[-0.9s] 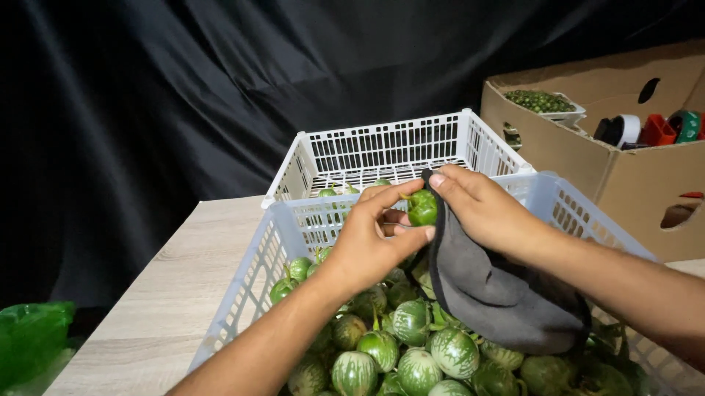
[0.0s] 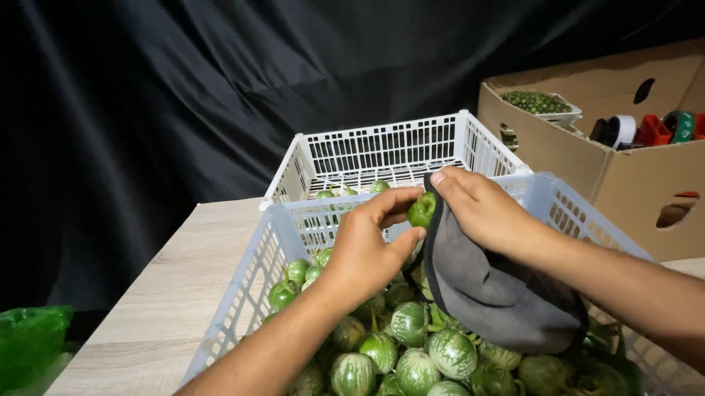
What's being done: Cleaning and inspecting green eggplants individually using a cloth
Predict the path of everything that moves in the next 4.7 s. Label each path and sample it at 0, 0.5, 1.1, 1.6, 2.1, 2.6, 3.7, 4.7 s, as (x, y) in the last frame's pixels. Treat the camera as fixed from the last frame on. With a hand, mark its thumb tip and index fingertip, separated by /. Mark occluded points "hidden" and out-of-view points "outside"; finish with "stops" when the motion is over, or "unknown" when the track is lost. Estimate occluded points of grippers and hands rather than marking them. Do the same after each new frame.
small round green eggplant: (423, 210) (409, 214) (421, 214) (408, 206) (424, 223) (426, 199) (429, 210) (411, 207)
gray cloth with black trim: (495, 282) (485, 288) (496, 285) (481, 289) (495, 288) (505, 285) (496, 279) (485, 287)
left hand: (426, 232)/(424, 189) (420, 232)/(402, 194) (421, 234)/(425, 190) (418, 230)/(402, 193) (427, 245)/(419, 206) (438, 224)/(413, 179) (434, 220)/(432, 193) (398, 199)/(410, 197)
right hand: (440, 176)/(432, 194) (424, 197)/(423, 206) (432, 182)/(424, 197) (423, 207)/(424, 206) (430, 191)/(425, 202) (432, 193)/(421, 213) (435, 171)/(416, 187) (429, 193)/(413, 187)

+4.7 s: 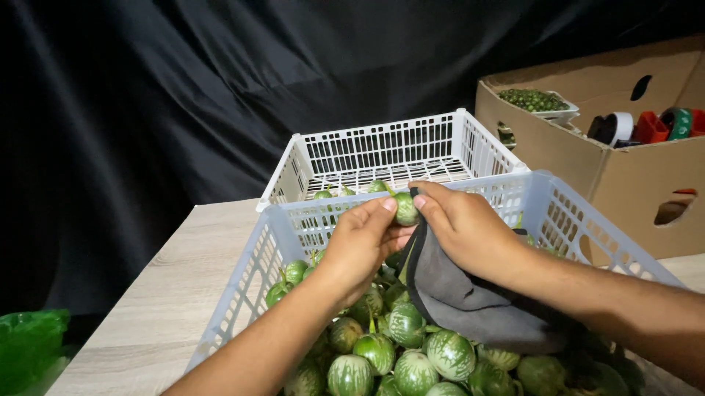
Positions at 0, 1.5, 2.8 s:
left hand: (391, 201)/(404, 199) (401, 214)/(404, 185) (406, 222)/(402, 190)

